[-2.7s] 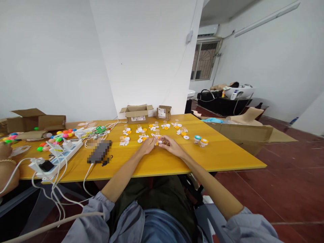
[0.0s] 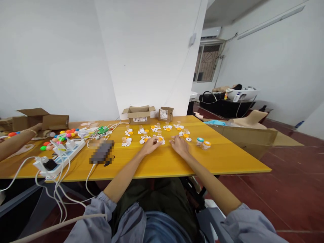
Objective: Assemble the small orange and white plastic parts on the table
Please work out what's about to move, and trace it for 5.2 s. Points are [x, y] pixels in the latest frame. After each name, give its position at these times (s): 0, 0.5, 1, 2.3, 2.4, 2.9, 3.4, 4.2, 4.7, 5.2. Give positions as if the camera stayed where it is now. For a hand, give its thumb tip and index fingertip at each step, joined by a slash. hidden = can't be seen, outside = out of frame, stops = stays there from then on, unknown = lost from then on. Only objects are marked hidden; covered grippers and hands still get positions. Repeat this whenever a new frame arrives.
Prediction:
clear plastic cup with orange insert: [155, 142] [155, 142] [156, 143] [160, 144] [160, 144] [160, 144] [160, 144] [160, 144] [160, 145] [160, 147]
left hand: [163, 142]/[159, 145] [164, 146]/[159, 144] [166, 147]/[160, 143] [165, 147]/[164, 146] [165, 148]/[164, 146] [164, 148]/[163, 147] [164, 148]/[163, 147] [164, 147]/[165, 147] [165, 151]/[162, 145] [163, 151]/[160, 147]
right hand: [169, 141]/[171, 140] [169, 136]/[169, 134] [166, 136]/[166, 140] [160, 146]/[161, 145] [160, 146]/[161, 145] [160, 147]/[162, 145] [161, 147]/[161, 145] [161, 146]/[161, 145] [163, 142]/[161, 140] [163, 140]/[164, 140]

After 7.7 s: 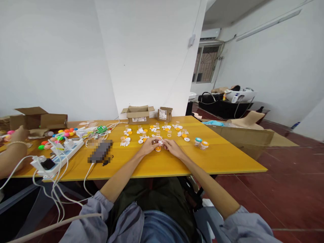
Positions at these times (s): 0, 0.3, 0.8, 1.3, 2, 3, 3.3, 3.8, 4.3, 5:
right hand: [160, 140]/[162, 147] [160, 140]/[162, 147] [160, 139]/[163, 147] [160, 139]/[163, 148] [162, 138]/[164, 147] [161, 140]/[162, 144] [160, 141]/[161, 145] [160, 141]/[160, 144] [159, 142]/[157, 143] [160, 140]/[162, 147]

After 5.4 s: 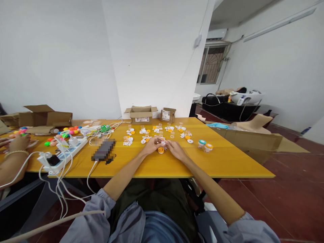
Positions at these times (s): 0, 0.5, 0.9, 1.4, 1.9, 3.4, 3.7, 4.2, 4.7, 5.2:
left hand: [166, 145]/[164, 143] [166, 145]/[165, 143] [167, 144]/[166, 144] [166, 144]/[166, 145] [164, 144]/[165, 145] [161, 141]/[159, 145] [162, 143]/[158, 147] [163, 144]/[159, 148] [164, 145]/[161, 149] [164, 146]/[161, 149]
right hand: [164, 141]/[165, 148] [164, 140]/[166, 147] [165, 138]/[166, 148] [168, 142]/[168, 145] [167, 143]/[167, 147] [164, 146]/[161, 147] [172, 144]/[168, 144] [172, 140]/[169, 140] [174, 141]/[169, 138] [178, 141]/[173, 138]

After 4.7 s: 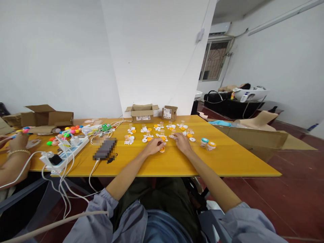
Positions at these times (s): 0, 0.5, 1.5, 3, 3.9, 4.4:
clear plastic cup with orange insert: [162, 150] [162, 150] [162, 150] [163, 145] stops
left hand: [166, 144]/[162, 148] [166, 145]/[163, 148] [167, 147]/[164, 149] stops
right hand: [176, 139]/[170, 137] [180, 139]/[174, 136] [181, 137]/[176, 134] [168, 142]/[166, 140] [165, 145]/[164, 142] [165, 146]/[162, 141]

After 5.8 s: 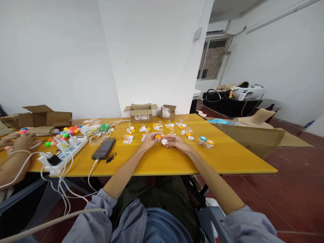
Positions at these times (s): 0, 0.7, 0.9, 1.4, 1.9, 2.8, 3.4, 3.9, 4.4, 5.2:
clear plastic cup with orange insert: [157, 137] [160, 142] [160, 143] [159, 144] [159, 144] [165, 144] [176, 138] [163, 138] hidden hidden
round white plastic cap: [165, 142] [165, 141] [165, 141] [165, 141] [162, 143] [153, 136] [159, 139] [161, 142] stops
left hand: [163, 139]/[162, 136] [162, 146]/[165, 142] [162, 147]/[164, 145] [161, 147]/[163, 145] [165, 146]/[164, 144] [161, 137]/[158, 136] [161, 142]/[161, 139] [166, 146]/[163, 142] stops
right hand: [164, 145]/[162, 140] [165, 143]/[162, 139] [165, 143]/[162, 139] [164, 143]/[163, 140] [164, 144]/[164, 141] [164, 146]/[163, 144] [173, 139]/[173, 137] [163, 143]/[163, 143] [163, 144]/[161, 145] [164, 144]/[164, 145]

